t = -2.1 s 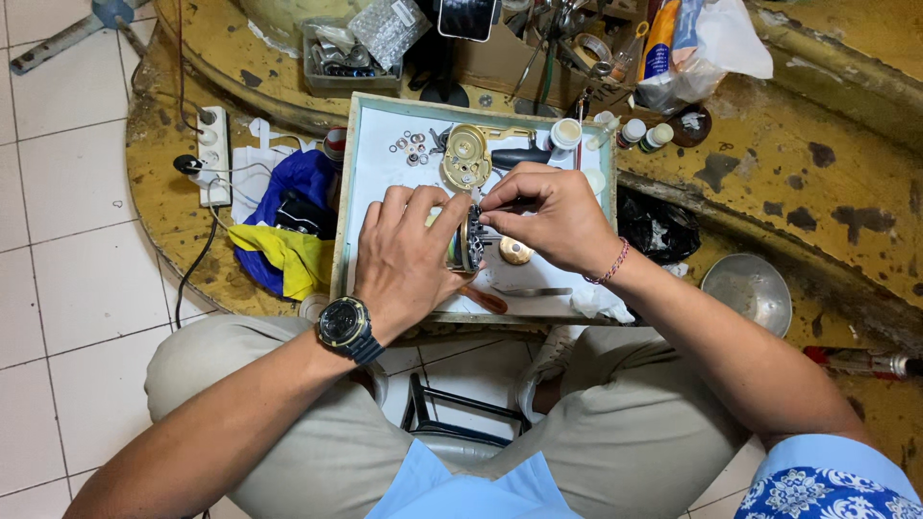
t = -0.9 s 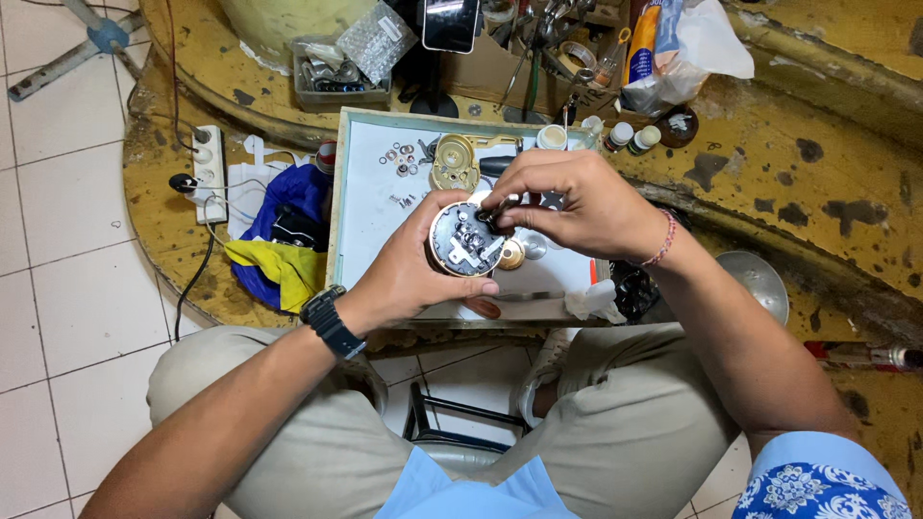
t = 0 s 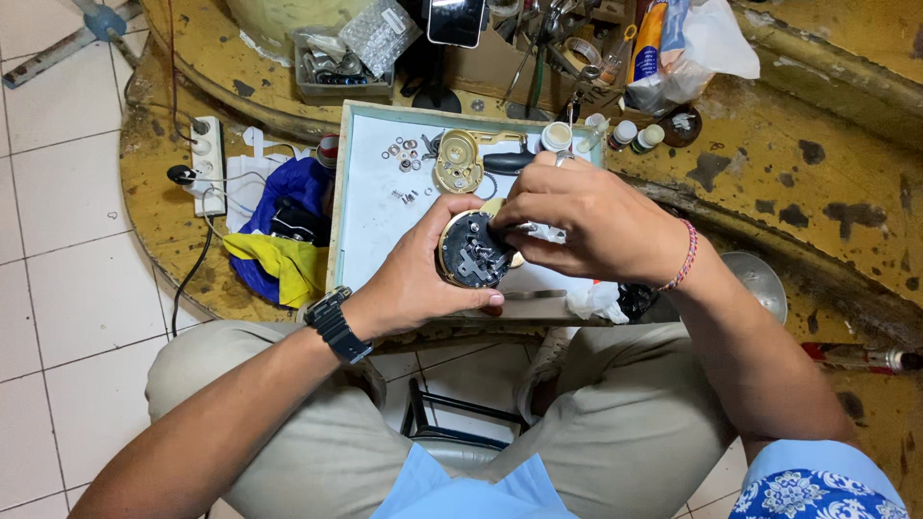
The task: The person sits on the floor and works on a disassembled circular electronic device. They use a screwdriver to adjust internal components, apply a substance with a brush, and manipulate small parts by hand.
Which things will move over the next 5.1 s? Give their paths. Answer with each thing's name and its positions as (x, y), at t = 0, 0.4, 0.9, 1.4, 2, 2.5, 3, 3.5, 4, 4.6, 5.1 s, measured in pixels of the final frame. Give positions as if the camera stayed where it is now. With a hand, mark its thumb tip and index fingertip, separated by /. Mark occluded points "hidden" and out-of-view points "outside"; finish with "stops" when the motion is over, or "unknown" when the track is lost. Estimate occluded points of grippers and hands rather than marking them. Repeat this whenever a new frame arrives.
round gold and black reel mechanism: (475, 248) (476, 243) (384, 193) (335, 195) (361, 223) (367, 240) (388, 238) (393, 247) (395, 247) (416, 238) (429, 226)
orange-handled screwdriver: (489, 310) (489, 310) (489, 310) hidden hidden hidden hidden hidden (447, 172) (463, 216) (477, 212)
left hand: (497, 299)/(483, 202) (497, 302)/(481, 204) (426, 235)/(382, 158) (384, 226)/(327, 162) (398, 260)/(363, 185) (349, 220)/(367, 198) (385, 226)/(394, 207) (389, 226)/(399, 215) (396, 240)/(403, 215) (423, 227)/(424, 206) (435, 215)/(435, 196)
right hand: (506, 240)/(505, 229) (528, 194)/(519, 184) (487, 223)/(488, 220) (456, 302)/(460, 296) (447, 231)/(450, 221) (448, 229)/(451, 225) (438, 229)/(440, 227) (426, 226)/(428, 220) (443, 177)/(443, 177) (436, 220)/(439, 210) (451, 211)/(452, 204)

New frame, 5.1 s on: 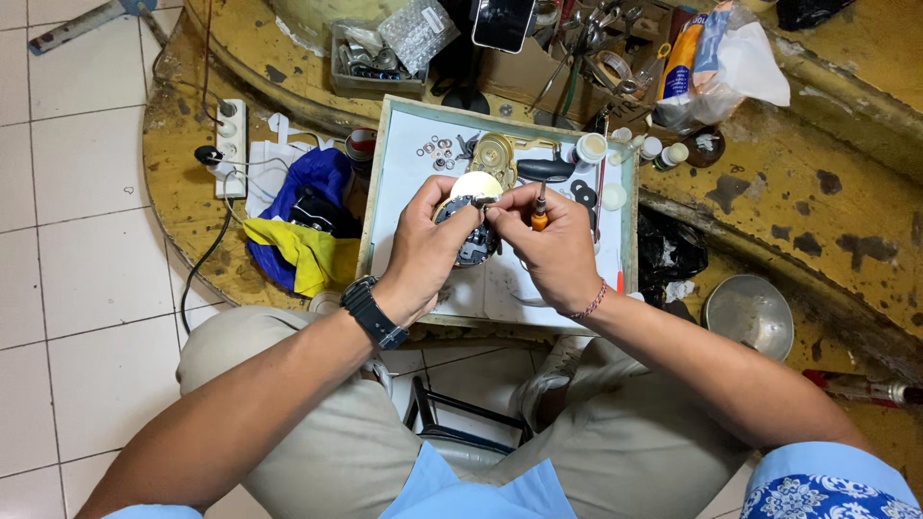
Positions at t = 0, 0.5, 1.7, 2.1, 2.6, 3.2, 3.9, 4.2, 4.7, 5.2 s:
round gold and black reel mechanism: (470, 226) (481, 215) (521, 217) (522, 212) (512, 204) (520, 213) stops
orange-handled screwdriver: (539, 216) (551, 209) (592, 183) (587, 181) (582, 167) (633, 128) (590, 158) (589, 157) (586, 159) (582, 164)
left hand: (478, 215)/(478, 196) (484, 205)/(483, 182) (533, 197)/(527, 184) (535, 198)/(533, 187) (521, 189)/(520, 176) (528, 194)/(530, 182) stops
right hand: (493, 213)/(495, 206) (502, 205)/(507, 200) (543, 202)/(556, 192) (538, 201)/(552, 189) (585, 176)/(573, 151) (624, 134)/(678, 88) (575, 171)/(630, 131) (573, 171)/(627, 131) (565, 175)/(620, 124) (580, 177)/(602, 129)

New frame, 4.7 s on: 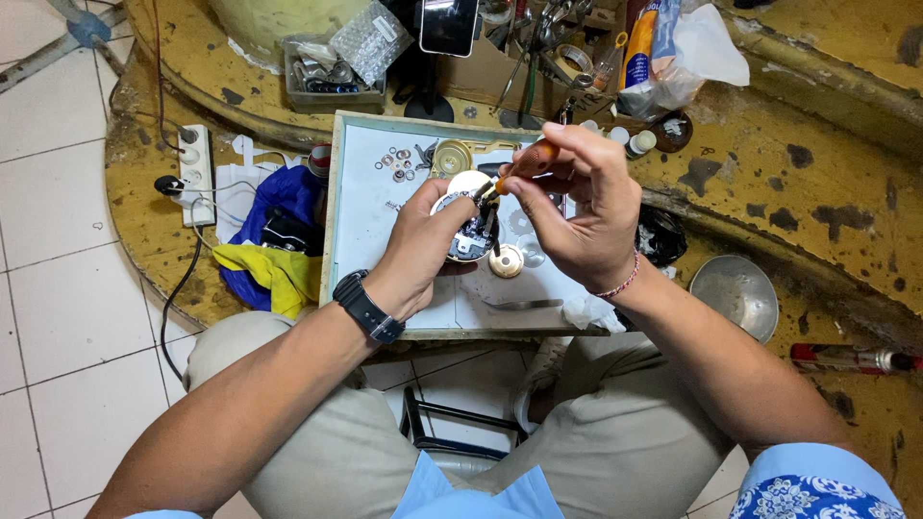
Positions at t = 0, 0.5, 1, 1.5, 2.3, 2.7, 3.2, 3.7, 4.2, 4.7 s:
round gold and black reel mechanism: (467, 223) (469, 224) (473, 226) (474, 227) (474, 230) (477, 233) (475, 235) (471, 235) (455, 224) (423, 204)
orange-handled screwdriver: (522, 167) (515, 174) (511, 179) (508, 185) (516, 189) (516, 192) (522, 195) (511, 200) (501, 202) (489, 206)
left hand: (473, 205)/(479, 189) (474, 204)/(479, 193) (477, 204)/(482, 194) (476, 203)/(482, 199) (485, 212)/(482, 202) (486, 213)/(487, 205) (489, 216)/(486, 208) (486, 218)/(481, 212) (466, 206)/(461, 194) (430, 204)/(420, 178)
right hand: (506, 184)/(549, 130) (516, 187)/(530, 137) (519, 191)/(517, 150) (518, 181)/(512, 149) (532, 181)/(510, 152) (517, 184)/(509, 157) (543, 177)/(519, 162) (511, 195)/(507, 173) (507, 212)/(503, 186) (488, 207)/(494, 195)

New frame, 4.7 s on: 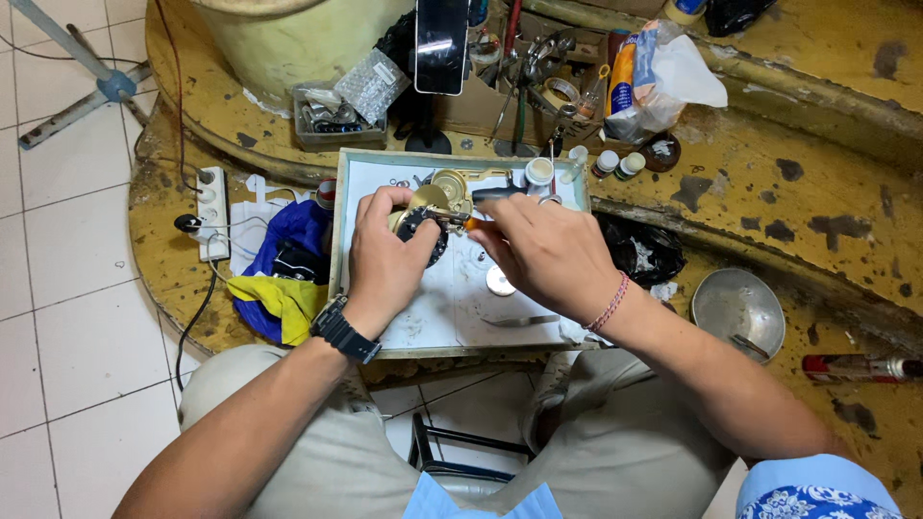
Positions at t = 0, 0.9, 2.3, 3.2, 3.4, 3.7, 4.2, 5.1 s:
round gold and black reel mechanism: (420, 228) (416, 222) (426, 222) (408, 221) (403, 227) (398, 234) (415, 266) (450, 265)
orange-handled screwdriver: (477, 226) (479, 228) (495, 232) (450, 260) (453, 252) (458, 238) (467, 209) (506, 205)
left hand: (426, 227)/(417, 204) (430, 223)/(417, 198) (440, 225)/(428, 202) (406, 204)/(407, 196) (402, 210)/(405, 199) (402, 222)/(403, 208) (413, 246)/(425, 241) (445, 206)/(473, 248)
right hand: (477, 227)/(482, 216) (475, 234)/(484, 229) (482, 237)/(489, 227) (449, 272)/(448, 265) (437, 259)/(447, 255) (437, 270)/(447, 267) (438, 232)/(443, 230) (476, 234)/(481, 232)

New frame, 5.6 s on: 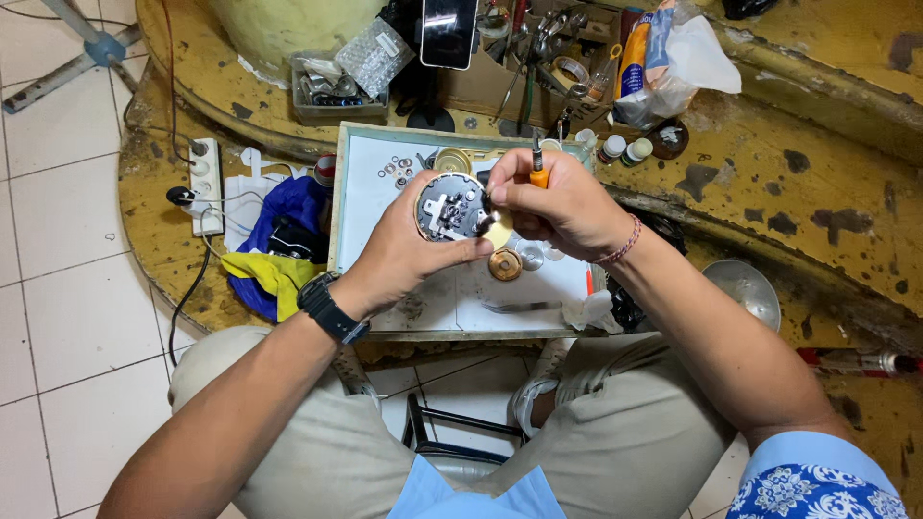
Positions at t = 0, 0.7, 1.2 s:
orange-handled screwdriver: (538, 173) (521, 200) (514, 213)
left hand: (489, 249)/(460, 181) (458, 230)/(447, 196) (463, 238)/(450, 204)
right hand: (492, 194)/(492, 190) (477, 223)/(478, 215) (472, 234)/(478, 231)

